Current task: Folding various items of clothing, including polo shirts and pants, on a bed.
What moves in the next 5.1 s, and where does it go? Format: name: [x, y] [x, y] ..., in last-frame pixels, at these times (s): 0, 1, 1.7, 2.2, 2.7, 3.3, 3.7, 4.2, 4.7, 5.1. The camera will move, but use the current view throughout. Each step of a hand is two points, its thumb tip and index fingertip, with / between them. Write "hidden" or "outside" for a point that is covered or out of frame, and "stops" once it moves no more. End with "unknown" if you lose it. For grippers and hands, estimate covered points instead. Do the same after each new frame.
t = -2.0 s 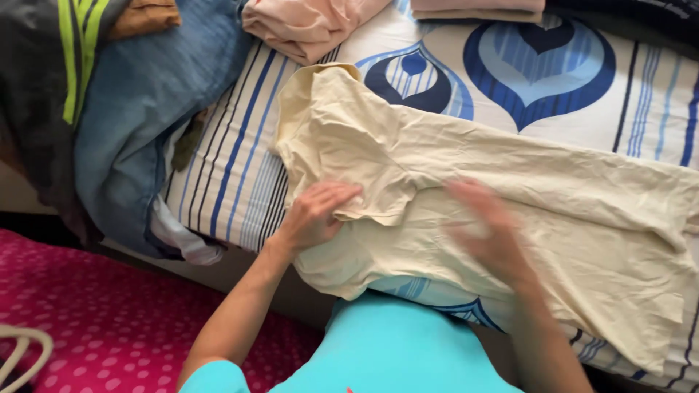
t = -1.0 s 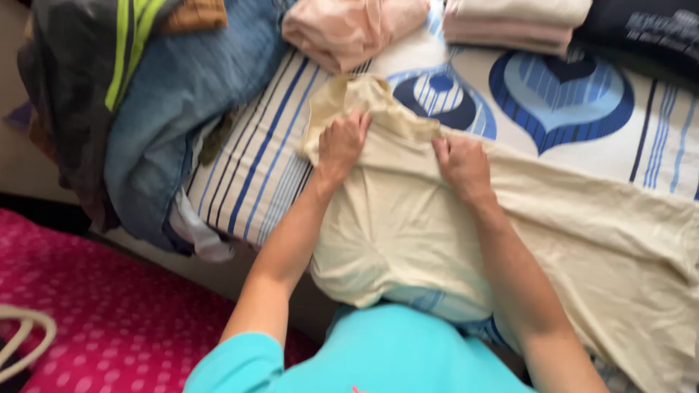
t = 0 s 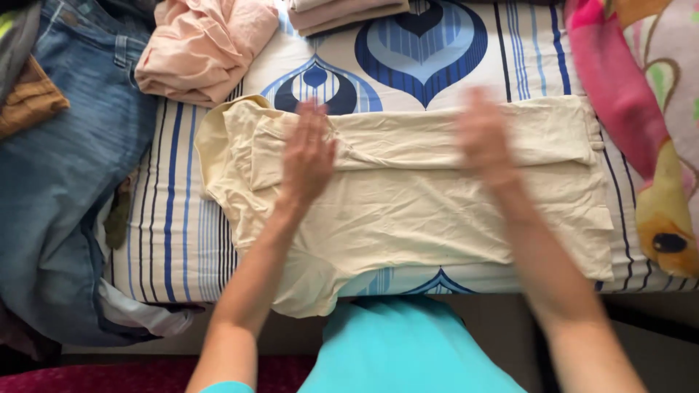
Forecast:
cream polo shirt: [404, 191] [404, 191] [423, 195] [429, 186] [435, 156] [414, 153] [396, 154] [391, 166] [402, 166] [402, 166]
left hand: [334, 138]/[315, 103] [330, 193]/[315, 161] [333, 296]/[325, 282] [304, 275]/[306, 264] [310, 147]/[308, 141] [272, 158]/[250, 140] [247, 190]/[246, 187] [323, 216]/[315, 181] [403, 211]/[403, 171] [538, 212]/[551, 166]
right hand: [459, 120]/[469, 100] [532, 154]/[553, 125] [594, 244]/[578, 236] unknown

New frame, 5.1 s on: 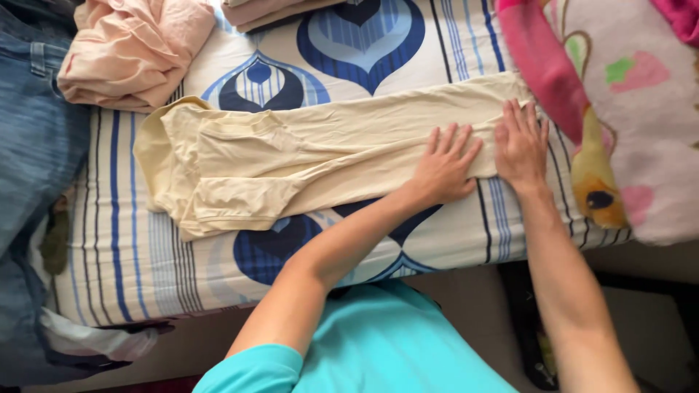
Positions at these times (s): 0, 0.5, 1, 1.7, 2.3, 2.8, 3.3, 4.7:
cream polo shirt: [339, 153] [339, 153] [347, 153] [322, 155] [313, 154] [320, 155] [314, 145] [260, 159]
left hand: [477, 184]/[482, 140] [510, 149]/[519, 104] [498, 128]/[490, 98] [358, 142]/[335, 111] [375, 153]/[353, 122] [468, 182]/[462, 139] [446, 157]/[442, 126] [267, 140]/[256, 110]
right hand: [500, 127]/[508, 102] [556, 156]/[556, 136] [567, 99]/[528, 80] [379, 148]/[373, 118] [412, 122]/[411, 97] [443, 88]/[450, 83] [435, 51]/[442, 44] [302, 165]/[300, 135]

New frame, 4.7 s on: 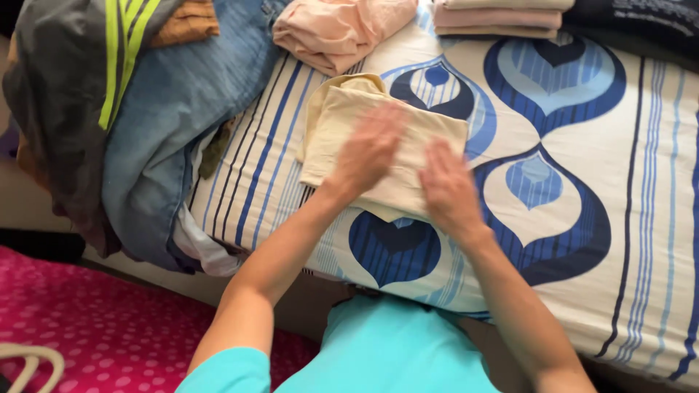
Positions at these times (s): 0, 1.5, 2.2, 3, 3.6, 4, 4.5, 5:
cream polo shirt: [382, 151] [518, 58] [486, 166] [486, 182] [485, 170] [485, 170] [482, 184] [473, 193]
left hand: [398, 136]/[399, 106] outside [404, 164]/[412, 142] [469, 136]/[486, 115] [466, 205]/[457, 161] [440, 175]/[423, 136] [418, 162]/[407, 141] [438, 179]/[425, 155]
right hand: [419, 172]/[429, 143] [604, 58]/[621, 47] [525, 205]/[523, 196] [516, 153]/[531, 121] [494, 178]/[512, 149] [513, 167]/[534, 139] [558, 174]/[565, 157] [516, 194]/[530, 183]

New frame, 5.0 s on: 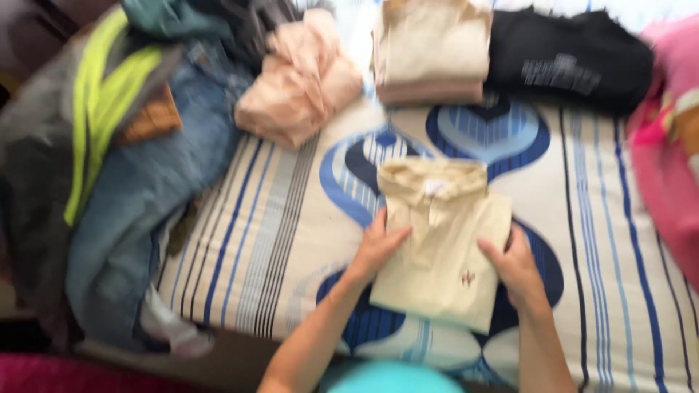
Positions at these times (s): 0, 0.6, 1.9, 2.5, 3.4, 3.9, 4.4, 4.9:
cream polo shirt: [440, 240] [460, 104] [430, 30] [436, 32] stops
dark gray track pants with neon green stripes: [71, 147] [71, 147] [71, 147] [98, 171] [266, 146] [426, 225] [458, 229] [536, 172]
left hand: [408, 229]/[396, 208] [411, 91]/[401, 60] [409, 84]/[392, 63] [135, 160]/[83, 131] [336, 214]/[327, 203] [400, 221]/[410, 182] [364, 202]/[381, 177] [375, 178]/[395, 164]
right hand: [481, 238]/[494, 227] [520, 105]/[514, 90] [435, 59]/[441, 34] [348, 97]/[345, 59] [289, 147]/[280, 101] [503, 219]/[484, 184] [588, 236]/[581, 215] [672, 205]/[663, 200]

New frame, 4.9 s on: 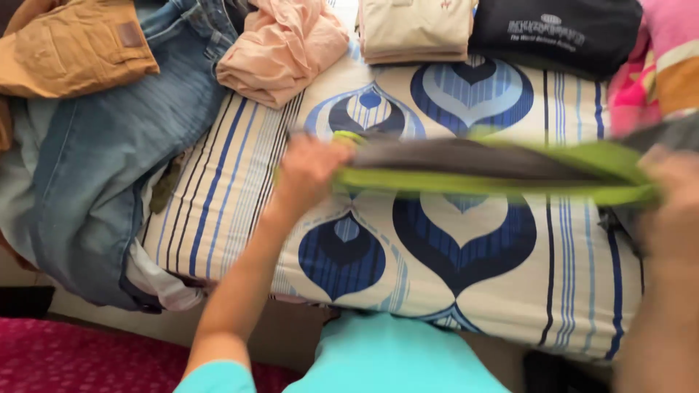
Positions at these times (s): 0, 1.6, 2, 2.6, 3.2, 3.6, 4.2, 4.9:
dark gray track pants with neon green stripes: [491, 166] [447, 130] [483, 82] [465, 193] [459, 159] [446, 164] [426, 139] [406, 156]
left hand: [329, 170]/[347, 156] [265, 18]/[272, 5] outside [478, 94]/[469, 69] [441, 71]/[425, 9] [484, 31]/outside outside [399, 5]/outside
right hand: [628, 201]/[620, 196] outside outside [507, 57]/[514, 62] [548, 36]/[548, 1] [536, 78]/[578, 52] [481, 142]/[471, 138] [475, 90]/outside

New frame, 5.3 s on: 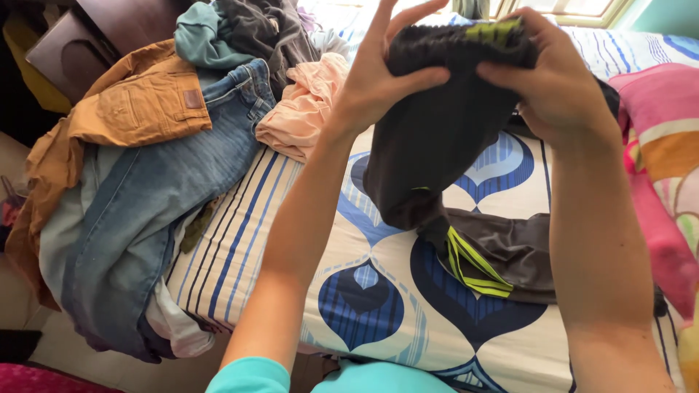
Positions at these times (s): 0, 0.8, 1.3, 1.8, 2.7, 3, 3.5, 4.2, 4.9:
dark gray track pants with neon green stripes: [426, 164] [396, 93] [479, 161] [441, 209] [425, 227] [427, 205] [435, 207] [434, 205] [452, 202]
left hand: [446, 79]/outside outside [395, 180]/[388, 154] [360, 196]/[373, 180] [302, 254]/[290, 236] [303, 199]/[295, 190] [347, 187]/[345, 178] [418, 203]/[429, 185] [351, 177]/[344, 171]

